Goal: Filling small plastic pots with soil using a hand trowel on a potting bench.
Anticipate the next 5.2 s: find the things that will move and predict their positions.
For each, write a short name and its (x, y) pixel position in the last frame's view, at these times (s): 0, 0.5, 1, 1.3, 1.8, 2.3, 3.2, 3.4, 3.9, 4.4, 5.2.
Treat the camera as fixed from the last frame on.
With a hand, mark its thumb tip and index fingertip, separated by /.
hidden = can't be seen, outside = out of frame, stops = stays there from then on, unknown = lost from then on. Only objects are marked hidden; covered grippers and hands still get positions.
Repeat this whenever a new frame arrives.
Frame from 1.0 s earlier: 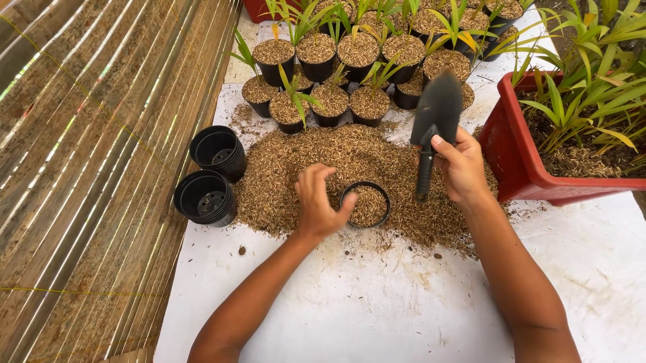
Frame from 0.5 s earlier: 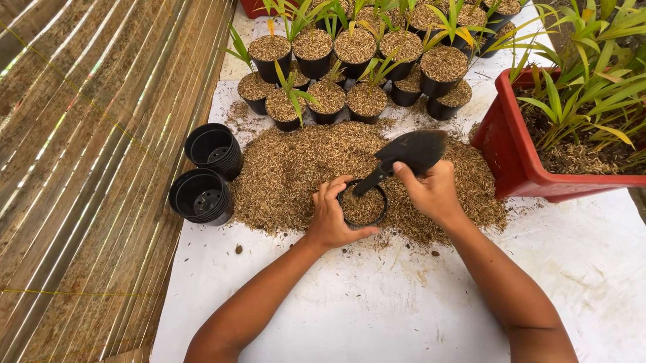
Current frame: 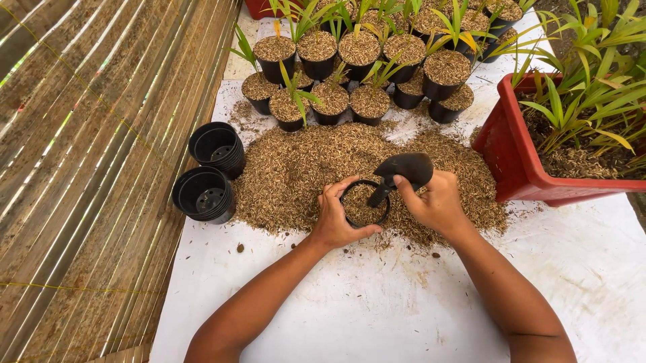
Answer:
black hand trowel: (397, 177) (390, 187) (410, 171) (408, 169) (408, 165) (409, 165) (399, 166) (395, 169) (391, 172) (385, 178) (382, 190)
left hand: (381, 229)/(349, 187) (382, 229)/(350, 187) (378, 228)/(348, 188) (375, 225)/(349, 187) (370, 226)/(353, 189) (364, 223)/(350, 189) (359, 225)/(350, 191) (373, 226)/(349, 188) (362, 225)/(349, 192) (373, 226)/(346, 189) (377, 227)/(350, 190)
right hand: (394, 174)/(397, 184) (382, 186)/(383, 192) (402, 166)/(408, 183) (398, 163)/(407, 183) (403, 155)/(409, 177) (404, 154)/(408, 177) (394, 163)/(399, 179) (391, 164)/(395, 180) (389, 167)/(390, 177) (384, 175)/(382, 178) (380, 191)/(373, 188)

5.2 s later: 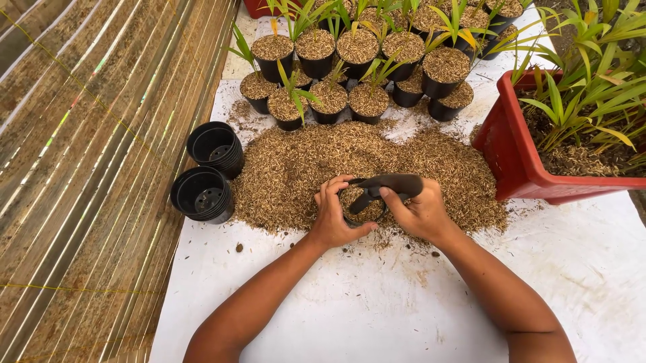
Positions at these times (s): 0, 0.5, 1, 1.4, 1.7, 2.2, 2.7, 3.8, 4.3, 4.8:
black hand trowel: (382, 189) (382, 188) (388, 179) (396, 180) (396, 172) (377, 144) (385, 161) stops
right hand: (380, 189)/(373, 186) (383, 187)/(378, 188) (384, 177)/(381, 178) (392, 175)/(396, 190) (389, 165)/(396, 184) (397, 161)/(391, 147) (400, 175)/(388, 163) (379, 212)/(362, 212) (377, 212)/(365, 211) (373, 211)/(368, 210)

